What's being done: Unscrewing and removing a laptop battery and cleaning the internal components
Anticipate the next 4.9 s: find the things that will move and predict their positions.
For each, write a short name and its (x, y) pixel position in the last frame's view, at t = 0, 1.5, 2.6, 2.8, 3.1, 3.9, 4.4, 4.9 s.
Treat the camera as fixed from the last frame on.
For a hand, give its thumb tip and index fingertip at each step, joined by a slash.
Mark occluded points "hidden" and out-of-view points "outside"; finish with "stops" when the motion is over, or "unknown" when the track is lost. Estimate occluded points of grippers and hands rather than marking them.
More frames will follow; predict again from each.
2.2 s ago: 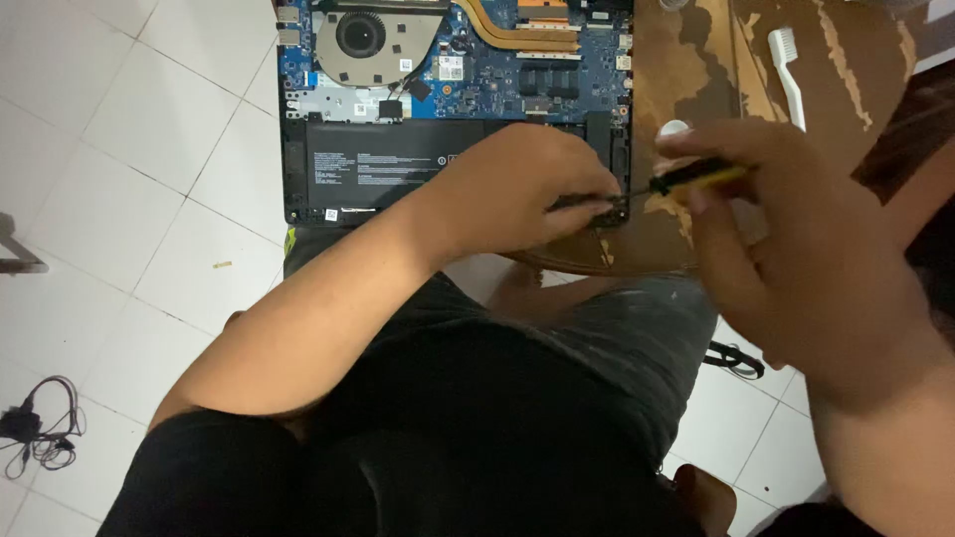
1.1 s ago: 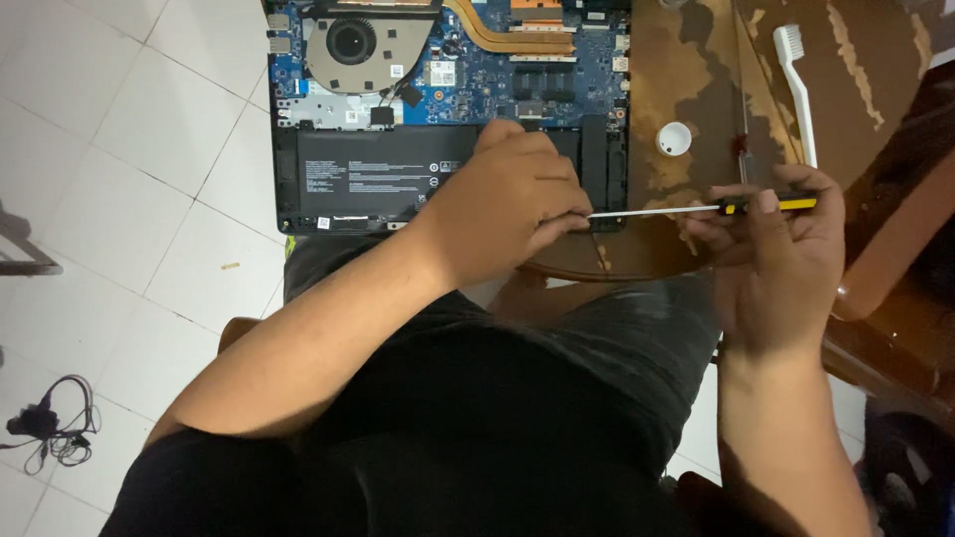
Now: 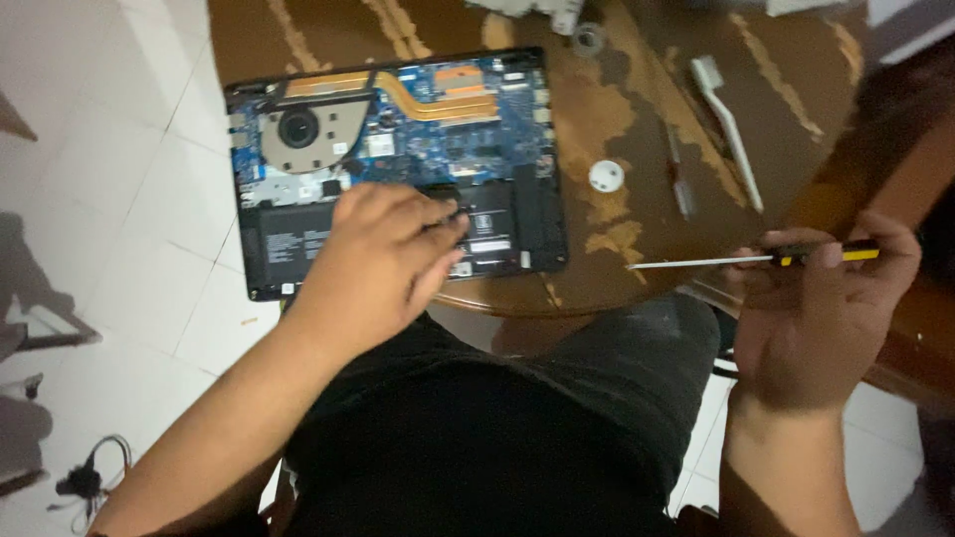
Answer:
black and yellow screwdriver: (768, 258) (536, 145) (590, 146) (585, 147) (600, 153) (540, 167) (533, 147) (542, 149)
left hand: (459, 259)/(467, 222) (444, 258)/(449, 234) (535, 178)/(561, 161) (523, 184)/(548, 177) (499, 173)/(553, 163) (535, 189)/(503, 186) (539, 180)/(511, 167) (540, 178)/(522, 172)
right hand: (831, 242)/(858, 230) (550, 158)/(556, 114) (630, 95)/(638, 115) (604, 102)/(631, 129) (723, 300)/(602, 121) (559, 172)/(536, 97) (548, 114)/(583, 92) (564, 137)/(556, 94)

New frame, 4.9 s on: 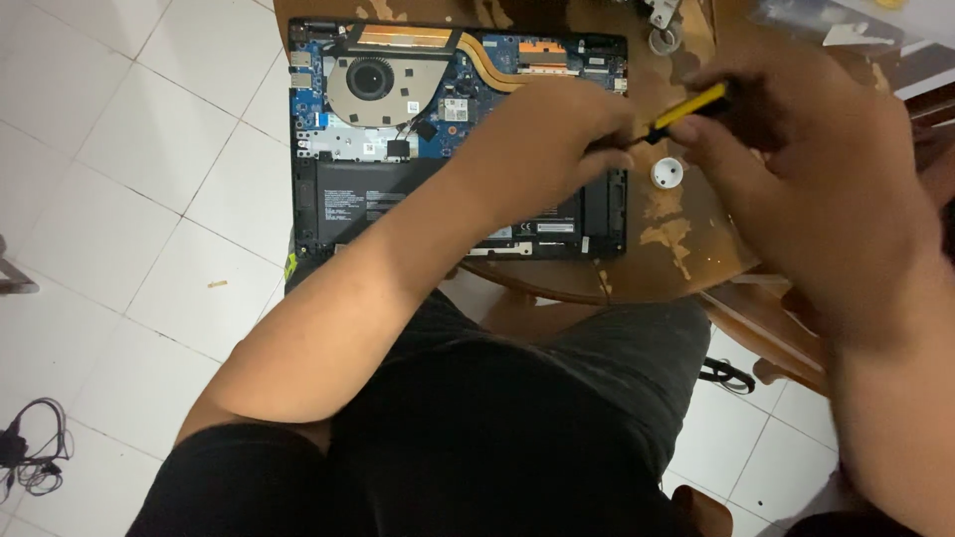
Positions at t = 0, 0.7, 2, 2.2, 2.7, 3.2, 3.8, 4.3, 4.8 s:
black and yellow screwdriver: (661, 130) (737, 180) (670, 247) (660, 257) (597, 213) (599, 225) (598, 217) stops
black laptop battery: (425, 201) (425, 201) (425, 201) (425, 201) (450, 205) (450, 204) (455, 205) stops
left hand: (629, 160)/(611, 152) (595, 223)/(600, 179) (437, 182)/(455, 124) (365, 243)/(358, 158) (360, 245)/(342, 160) (364, 244)/(342, 158) (365, 248)/(312, 135) (365, 249)/(303, 118) (360, 246)/(296, 137)
right hand: (687, 120)/(692, 77) (818, 169)/(807, 157) (833, 285)/(848, 294) (619, 268)/(622, 201) (563, 249)/(565, 169) (565, 246)/(563, 182) (559, 247)/(566, 156) stops

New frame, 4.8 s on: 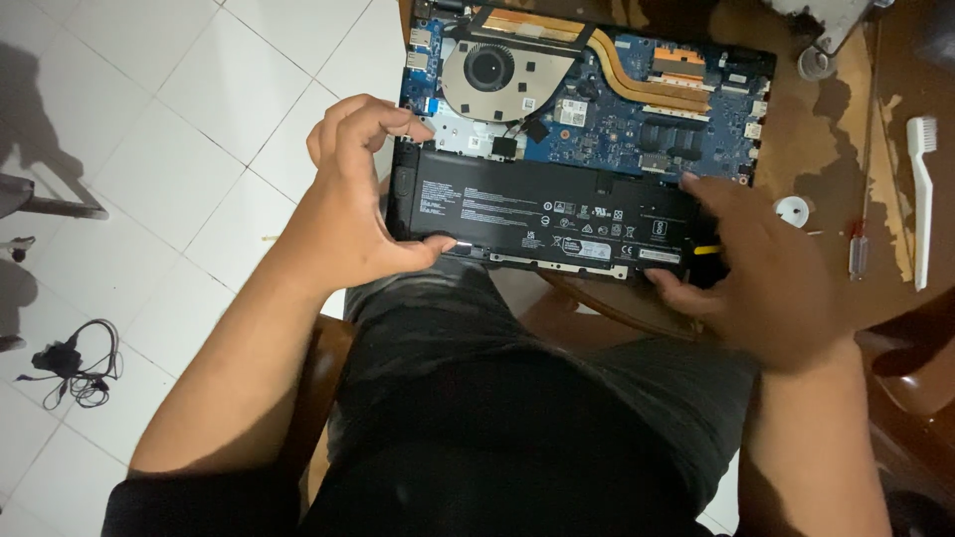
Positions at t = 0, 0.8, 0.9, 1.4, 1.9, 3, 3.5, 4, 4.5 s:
black and yellow screwdriver: (710, 251) (715, 249) (715, 247) (738, 241) (671, 87) (441, 52) (402, 58) (408, 58) (431, 51)
black laptop battery: (549, 210) (547, 210) (545, 207) (561, 205) (464, 173) stops
left hand: (448, 243)/(409, 123) (444, 246)/(418, 139) (446, 244)/(420, 138) (454, 243)/(424, 136) (452, 237)/(415, 139) (460, 240)/(416, 127) (382, 119)/(419, 78) (434, 91)/(413, 98) (445, 95)/(442, 101)
right hand: (654, 275)/(688, 181) (656, 282)/(697, 182) (656, 282)/(704, 179) (662, 281)/(737, 160) (623, 136)/(648, 75) (444, 25)/outside (413, 97)/outside (428, 64)/(397, 9) (465, 41)/outside

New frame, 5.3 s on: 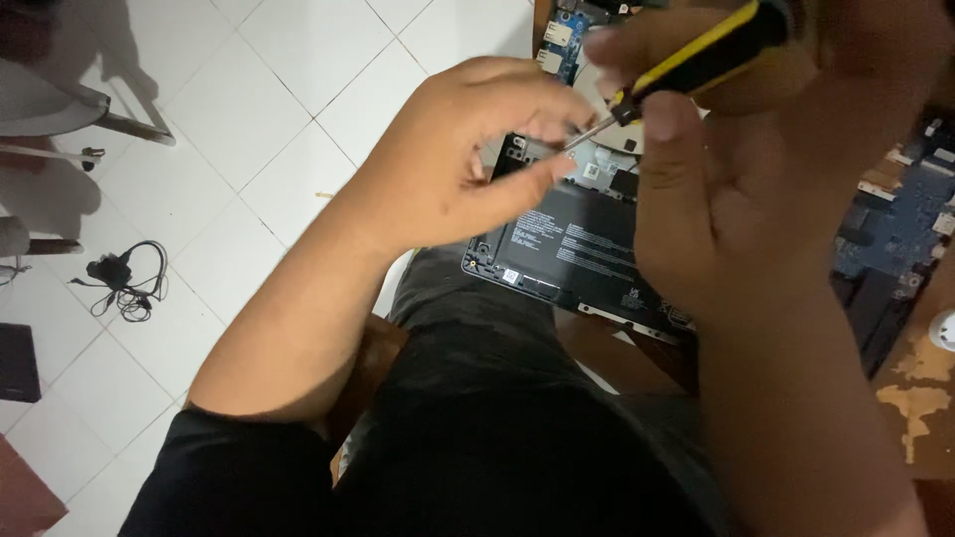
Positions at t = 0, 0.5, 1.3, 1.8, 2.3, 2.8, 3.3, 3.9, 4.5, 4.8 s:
black and yellow screwdriver: (627, 109) (633, 101) (678, 98) (733, 76) (701, 226) (611, 201) (692, 185) outside outside outside
left hand: (576, 167)/(583, 133) (576, 158)/(566, 144) (587, 161)/(569, 153) (565, 160)/(561, 118) (571, 113)/(592, 107) (562, 133)/(591, 128) (568, 154)/(636, 81) (598, 457)/(620, 444) outside (541, 359)/(586, 259)
right hand: (659, 88)/outside (610, 112)/outside (644, 63)/(668, 51) (788, 5)/outside (697, 152)/(668, 140) (613, 130)/(579, 129) (701, 139)/(669, 112) outside outside (950, 378)/outside

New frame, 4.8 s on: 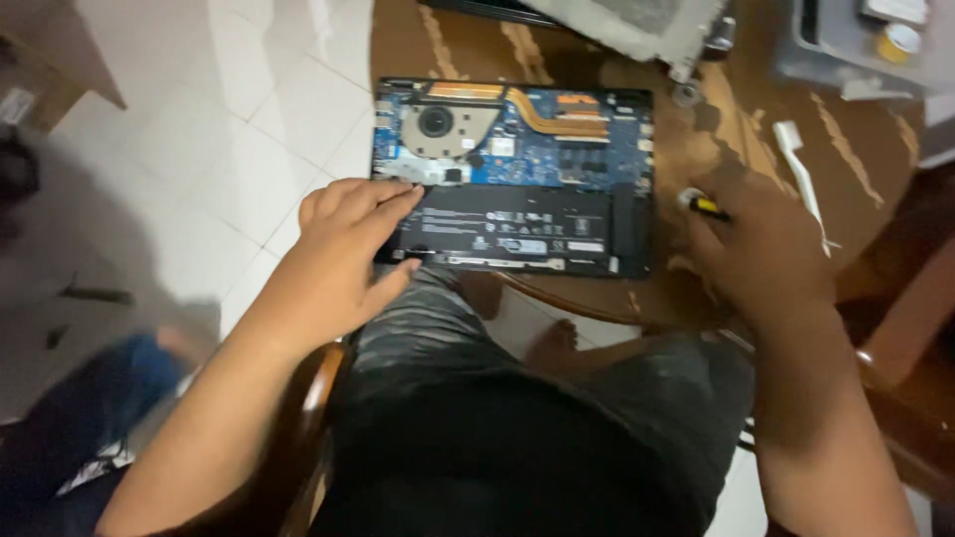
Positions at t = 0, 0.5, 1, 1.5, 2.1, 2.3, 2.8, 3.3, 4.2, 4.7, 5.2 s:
black and yellow screwdriver: (712, 209) (622, 214) (624, 213) (624, 207) (627, 201) (627, 198) (644, 239) (663, 208) (698, 179) (717, 296) (728, 245)
black laptop battery: (501, 224) (498, 227) (500, 228) (498, 226) (497, 224) (497, 222) (498, 223) (503, 201) (513, 175) (503, 180) (504, 179)
left hand: (417, 267)/(422, 193) (412, 257)/(407, 183) (414, 255)/(416, 168) (414, 255)/(410, 166) (410, 253)/(404, 175) (413, 246)/(413, 176) (414, 242)/(415, 177) (378, 193)/(393, 178) (391, 167)/(383, 174) stops
right hand: (688, 222)/(687, 190) (586, 264)/(595, 191) (588, 266)/(597, 196) (595, 267)/(597, 194) (600, 262)/(597, 193) (596, 253)/(593, 195) (616, 258)/(611, 214) (622, 216)/(617, 190) (647, 181)/(655, 161) (708, 321)/(691, 303) (697, 288)/(713, 249)

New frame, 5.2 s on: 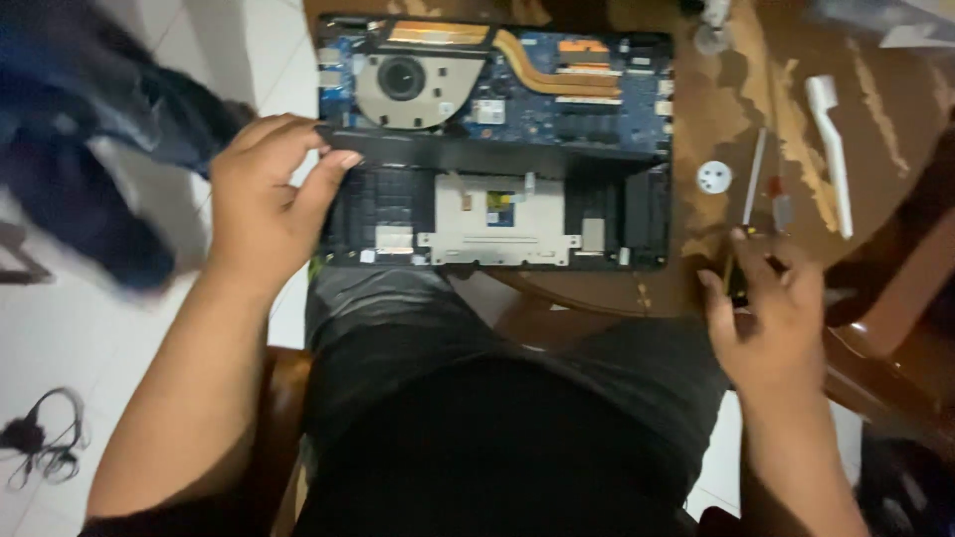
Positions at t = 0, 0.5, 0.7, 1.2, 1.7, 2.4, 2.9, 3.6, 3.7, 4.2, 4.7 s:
black and yellow screwdriver: (746, 227) (737, 214) (737, 214) (735, 220) (722, 219) stops
black laptop battery: (492, 154) (482, 161) (480, 159) (486, 161) (482, 159) (482, 162) (487, 163) (469, 151) (459, 149) (458, 154) (478, 154)
white toothbrush: (834, 154) (834, 154) (834, 154) (834, 154) (833, 147) (680, 305) (611, 313) (465, 323) (446, 303) (433, 304) (484, 298)
left hand: (350, 151)/(331, 160) (349, 155)/(334, 154) (346, 154)/(331, 162) (348, 156)/(345, 155) (350, 152)/(347, 154) (350, 152)/(350, 150) (354, 150)/(358, 154) (331, 152)/(346, 146) (326, 152)/(344, 145) (343, 153)/(349, 142) (347, 153)/(347, 143)
right hand: (712, 279)/(735, 238) (837, 236)/(852, 211) (822, 229)/(842, 214) (725, 245)/(764, 239) (839, 182)/(861, 168) (679, 332)/(670, 282) (631, 320)/(600, 234) (458, 299)/(423, 246) (439, 292)/(412, 231) (408, 287)/(401, 237) (535, 331)/(502, 292)

